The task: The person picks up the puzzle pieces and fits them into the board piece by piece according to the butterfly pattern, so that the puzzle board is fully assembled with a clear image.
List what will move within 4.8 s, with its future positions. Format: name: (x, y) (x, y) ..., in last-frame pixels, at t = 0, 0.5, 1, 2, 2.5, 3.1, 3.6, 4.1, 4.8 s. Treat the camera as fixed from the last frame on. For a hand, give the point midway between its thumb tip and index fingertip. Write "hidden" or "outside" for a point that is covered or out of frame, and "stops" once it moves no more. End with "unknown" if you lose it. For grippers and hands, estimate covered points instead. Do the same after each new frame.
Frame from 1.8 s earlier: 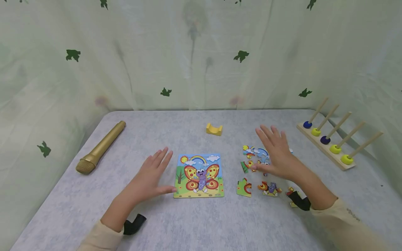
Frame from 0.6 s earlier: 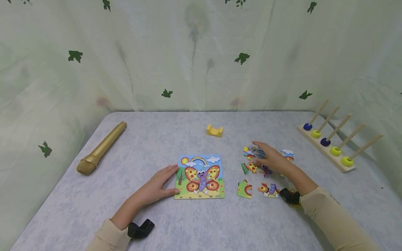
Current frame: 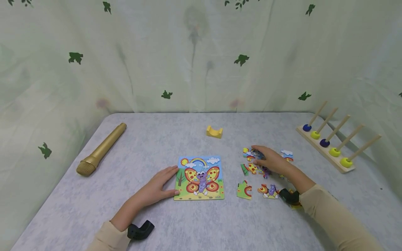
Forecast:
sun corner puzzle piece: (249, 153) (249, 153) (233, 148) (189, 166) stops
right hand: (246, 153) (244, 153) (230, 149) (190, 169) (184, 164) (185, 164) (186, 167) (226, 145) (258, 148)

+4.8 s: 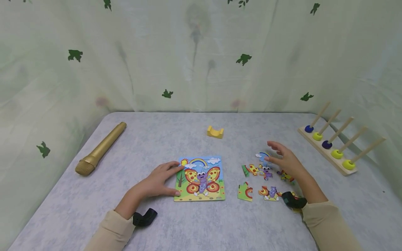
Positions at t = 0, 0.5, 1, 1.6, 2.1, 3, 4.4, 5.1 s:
rainbow puzzle piece: (263, 156) (263, 156) (264, 156) (264, 156) (265, 153) (206, 165) (198, 164) (198, 164)
right hand: (260, 149) (260, 153) (259, 156) (260, 156) (261, 155) (203, 165) (194, 165) (193, 166)

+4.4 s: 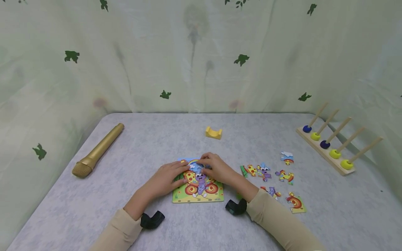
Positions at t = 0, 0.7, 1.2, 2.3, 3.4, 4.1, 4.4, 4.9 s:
cloud corner puzzle piece: (287, 158) (287, 158) (287, 158) (287, 158) (287, 157) (287, 151) (272, 147) (226, 158)
right hand: (192, 166) (192, 167) (199, 161) (280, 153) (281, 157) (279, 151) (265, 149) (219, 159)

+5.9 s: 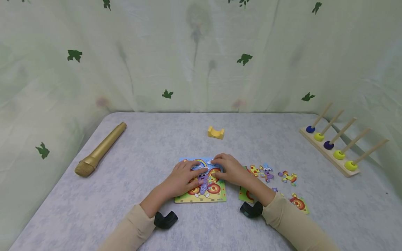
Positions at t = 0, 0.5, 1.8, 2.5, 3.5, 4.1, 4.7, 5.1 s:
tree and wing puzzle piece: (253, 169) (253, 169) (253, 169) (253, 169) (251, 171) (252, 168) (226, 166) (195, 178)
right hand: (205, 168) (204, 169) (242, 160) (245, 166) (245, 169) (244, 168) (218, 168) (189, 179)

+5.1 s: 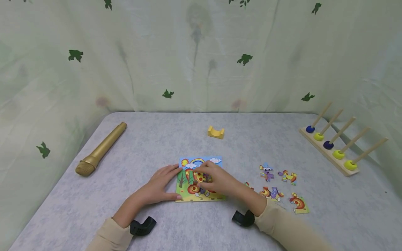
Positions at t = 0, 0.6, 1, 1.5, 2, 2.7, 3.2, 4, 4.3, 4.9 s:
tree and wing puzzle piece: (196, 177) (188, 177) stops
butterfly face puzzle piece: (267, 172) (267, 172) (267, 172) (267, 172) (267, 172) (267, 172) (267, 171) (265, 166) (251, 168) (210, 177)
right hand: (189, 178) (181, 179) (182, 177) (185, 177) (223, 165) (256, 168) (258, 172) (254, 166) (240, 170) (199, 178)

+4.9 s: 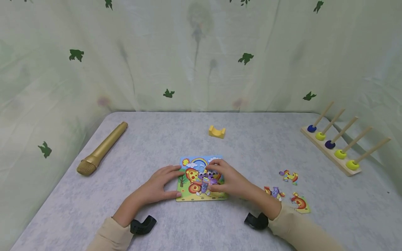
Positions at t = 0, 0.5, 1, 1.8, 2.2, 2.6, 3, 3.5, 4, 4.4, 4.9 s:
butterfly face puzzle piece: (211, 177) (204, 176) stops
left hand: (178, 183) (184, 181) (189, 188) (188, 188) unknown
right hand: (200, 178) (193, 179) (194, 176) (200, 172) (241, 162) (272, 163) (277, 167) (275, 172) stops

